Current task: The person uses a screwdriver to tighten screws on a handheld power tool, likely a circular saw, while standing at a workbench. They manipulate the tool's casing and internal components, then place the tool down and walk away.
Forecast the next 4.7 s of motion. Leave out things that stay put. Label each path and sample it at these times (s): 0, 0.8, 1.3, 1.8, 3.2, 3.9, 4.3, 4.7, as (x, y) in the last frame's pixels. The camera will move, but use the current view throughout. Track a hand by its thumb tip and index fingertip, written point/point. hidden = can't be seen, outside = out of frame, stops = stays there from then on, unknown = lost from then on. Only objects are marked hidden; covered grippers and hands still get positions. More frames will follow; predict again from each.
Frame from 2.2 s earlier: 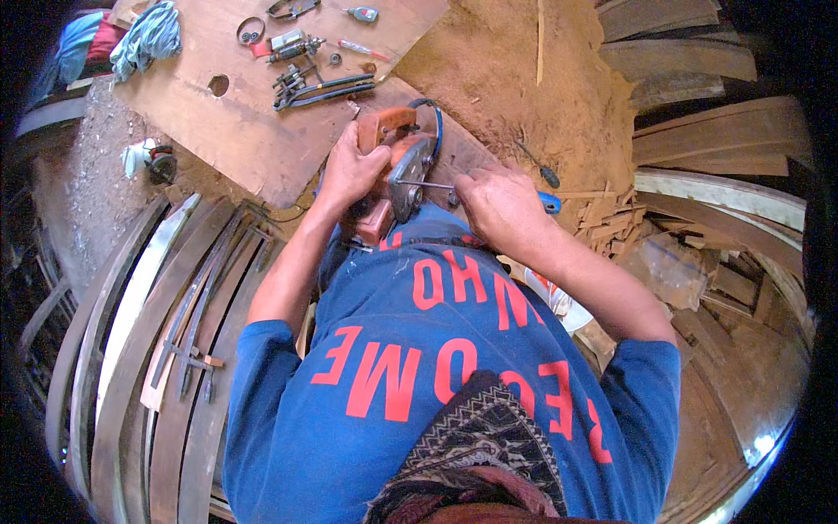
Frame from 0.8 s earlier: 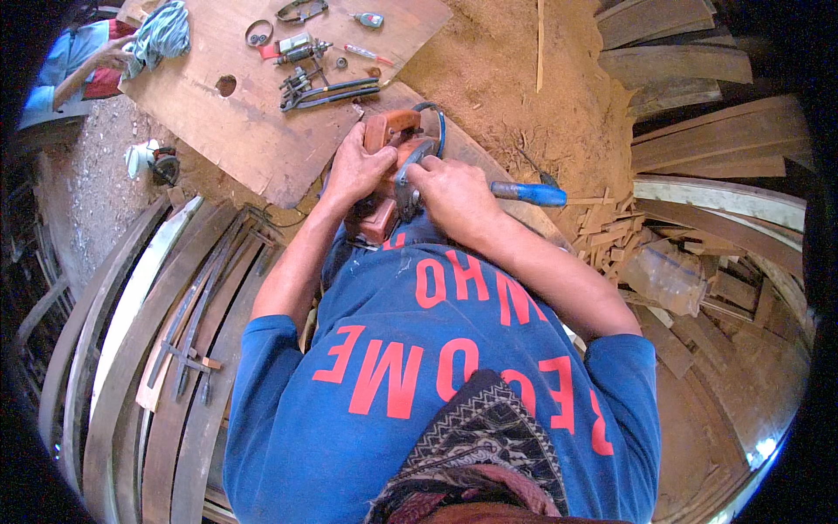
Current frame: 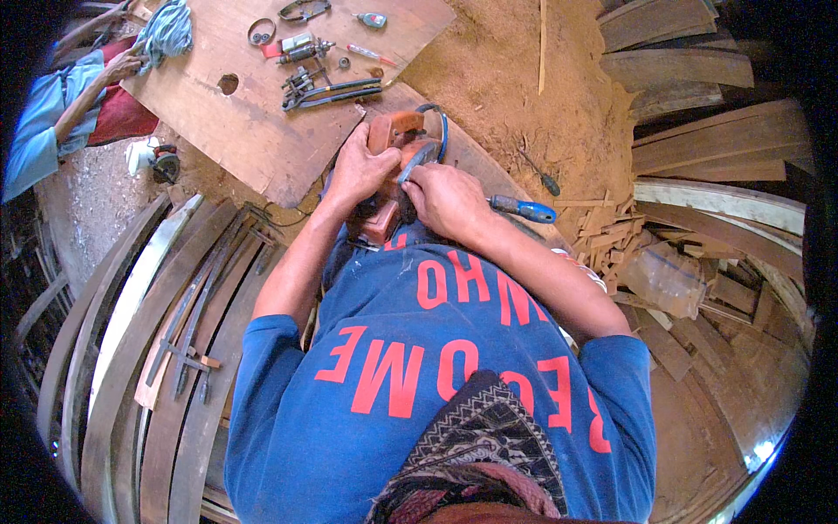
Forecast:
orange electric hand planer: (395, 172) (399, 172) (392, 173) (372, 154) (361, 126) (358, 120) stops
blue-handled screwdriver: (495, 202) (505, 211) (513, 220) (521, 228) hidden (489, 256) (475, 216) (480, 215)
left hand: (394, 152)/(386, 135) (394, 152)/(385, 138) (382, 139)/(376, 132) (356, 146)/(350, 137) (351, 146)/(337, 128) (346, 146)/(324, 116) (312, 175)/(295, 161) (303, 178)/(292, 167)
right hand: (407, 189)/(416, 187) (418, 189)/(416, 180) (427, 182)/(426, 182) (438, 186)/(439, 188) (472, 167)/(474, 162) (481, 241)/(477, 241) (468, 218)/(476, 210) (474, 217)/(481, 213)

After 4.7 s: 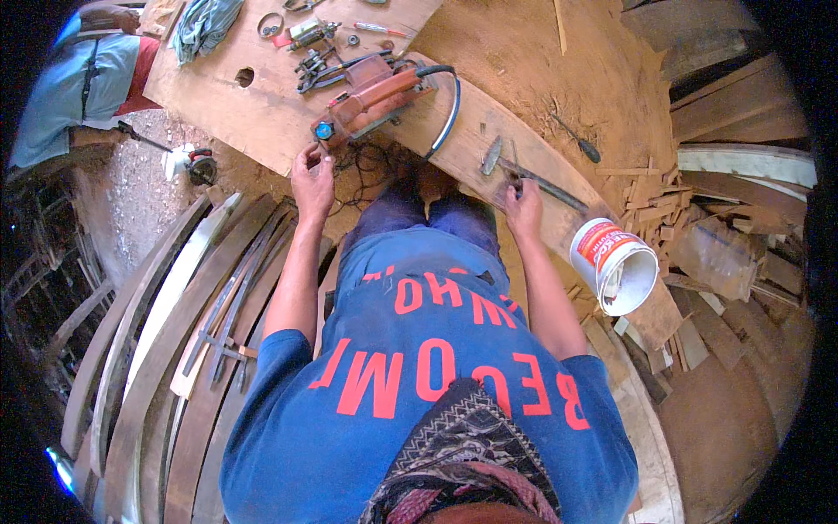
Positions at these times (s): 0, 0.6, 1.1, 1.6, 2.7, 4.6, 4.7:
orange electric hand planer: (372, 98) (372, 98) (383, 88) (426, 104) (415, 91) stops
blue-handled screwdriver: (517, 185) (540, 205) (548, 228) (554, 234) (563, 231) hidden hidden
left hand: (327, 157)/(316, 148) (320, 175)/(318, 160) (369, 112)/(360, 92) (419, 123)/(406, 109) (354, 52)/(354, 54) (277, 136)/(283, 129) (273, 139)/(275, 131)
right hand: (511, 188)/(518, 183) (532, 200)/(542, 200) (561, 212)/(581, 222) (565, 215)/(589, 223) (573, 221)/(585, 222) (299, 138)/(292, 125) (300, 138)/(293, 125)

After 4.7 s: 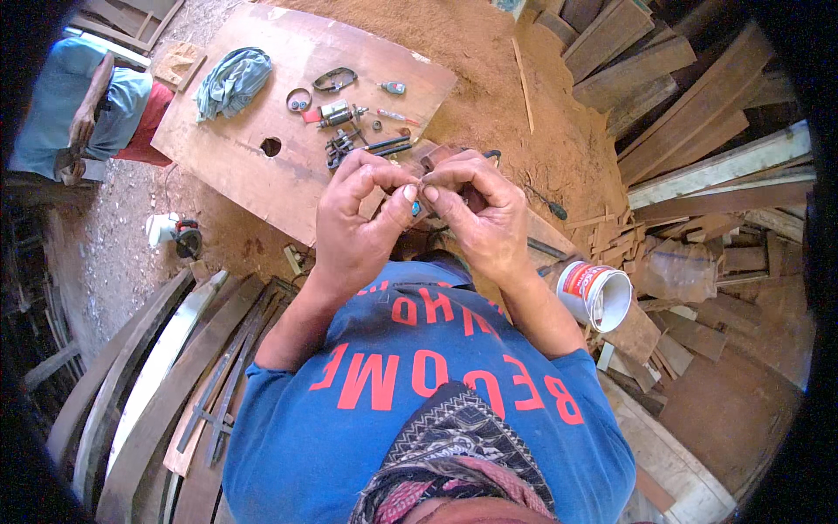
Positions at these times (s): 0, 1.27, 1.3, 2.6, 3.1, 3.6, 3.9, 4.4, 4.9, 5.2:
small metal screw: (420, 187) (386, 241) (383, 241) (435, 209) (423, 190) (392, 141) (395, 138) (403, 132) (443, 174) (473, 177)
left hand: (408, 191)/(408, 185) (377, 245)/(374, 240) (375, 244)/(372, 239) (429, 211)/(424, 209) (422, 187)/(413, 187) (385, 143)/(382, 146) (359, 128)/(360, 127) (396, 137)/(392, 139) (431, 178)/(424, 178) (383, 191)/(372, 178)
right hand: (429, 193)/(429, 182) (395, 248)/(393, 231) (391, 248)/(389, 231) (444, 217)/(446, 203) (426, 194)/(426, 198) (407, 143)/(405, 135) (439, 104)/(440, 102) (416, 144)/(415, 119) (454, 183)/(458, 171) (480, 182)/(481, 179)

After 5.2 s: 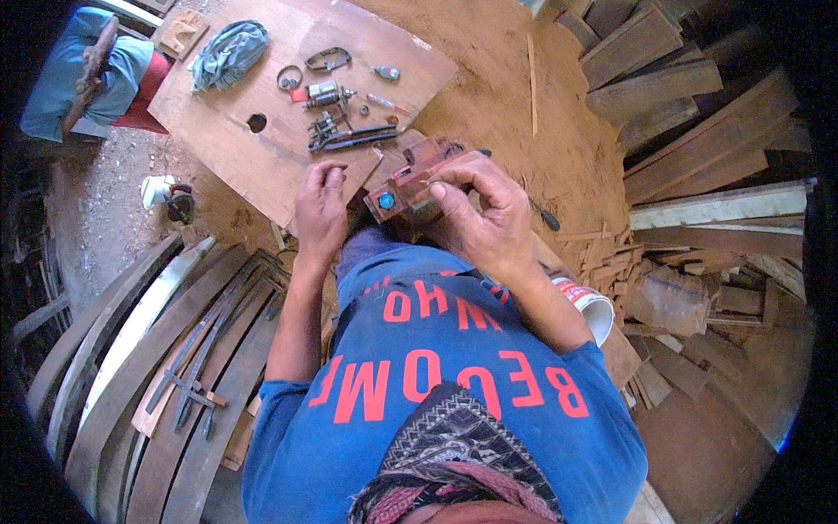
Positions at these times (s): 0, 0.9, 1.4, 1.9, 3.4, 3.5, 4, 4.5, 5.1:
orange electric hand planer: (422, 181) (430, 181) (397, 183) stops
left hand: (349, 183)/(340, 168) (398, 222)/(384, 193) (386, 227)/(378, 225) (396, 231)/(383, 228) (412, 231)/(384, 224) (412, 231)/(384, 226) (411, 231)/(383, 228) (382, 231)/(366, 234) (385, 232)/(363, 236)
right hand: (438, 189)/(440, 185) (465, 210)/(470, 205) (430, 202)/(431, 196) (402, 188)/(401, 182) (419, 185)/(413, 174) (416, 186)/(411, 176) (423, 183)/(419, 175) (488, 201)/(489, 196) (467, 208)/(469, 197)

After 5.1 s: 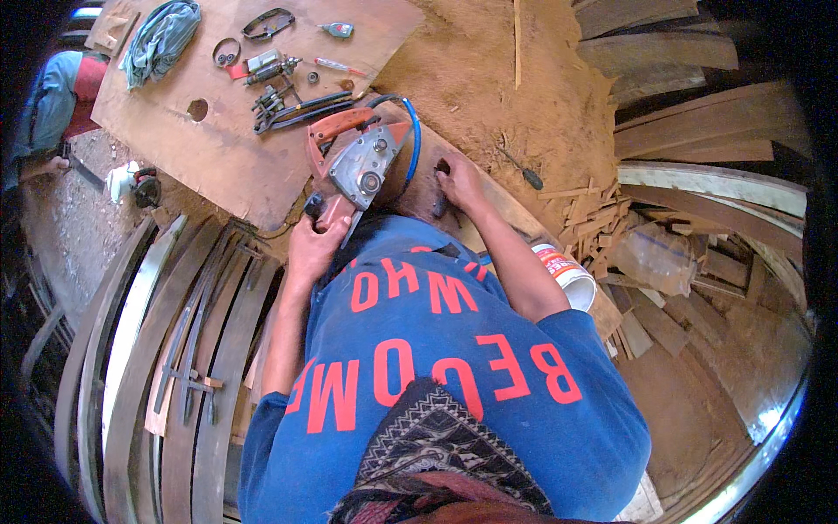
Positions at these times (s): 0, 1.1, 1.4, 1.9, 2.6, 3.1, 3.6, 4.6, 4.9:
blue-handled screwdriver: (490, 258) (490, 258) (490, 258) (490, 258) (490, 258) (497, 256) (500, 275) (377, 268) (376, 265)
left hand: (346, 220)/(324, 221) (367, 219)/(340, 206) (368, 217)/(340, 206) (369, 219)/(339, 208) (348, 234)/(326, 206) (339, 230)/(310, 184) (348, 222)/(317, 175) (361, 205)/(322, 166) (363, 208)/(326, 167)
right hand: (439, 173)/(441, 160) (367, 167)/(365, 158) (367, 165)/(366, 156) (368, 167)/(360, 161) (467, 172)/(475, 166) (494, 248)/(503, 249) (491, 272)/(494, 271) (440, 259)/(435, 229) (442, 260)/(433, 228)

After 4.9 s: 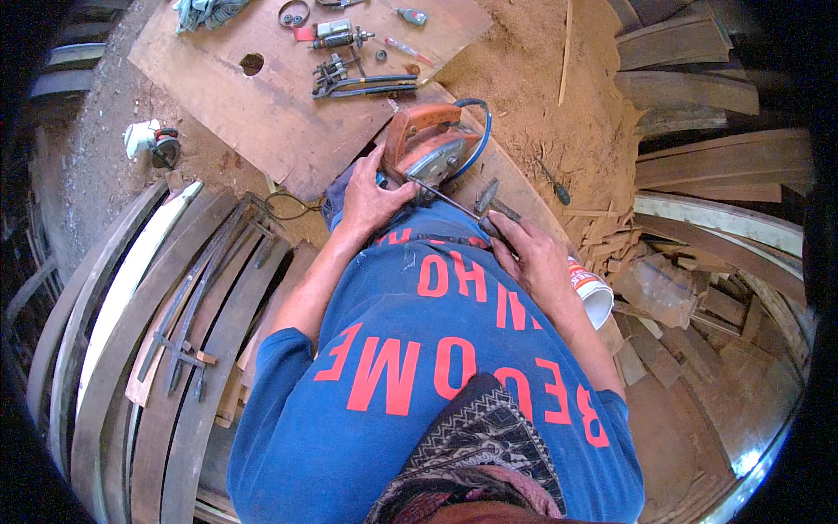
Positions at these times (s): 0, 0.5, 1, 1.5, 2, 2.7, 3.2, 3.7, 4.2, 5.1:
right hand: (496, 247)/(493, 214) (484, 233)/(487, 206) (489, 237)/(495, 215) (491, 239)/(494, 216) (492, 242)/(488, 213) (485, 227)/(490, 216) (484, 230)/(487, 218) (482, 237)/(486, 220) (488, 237)/(490, 217) (479, 234)/(482, 215)

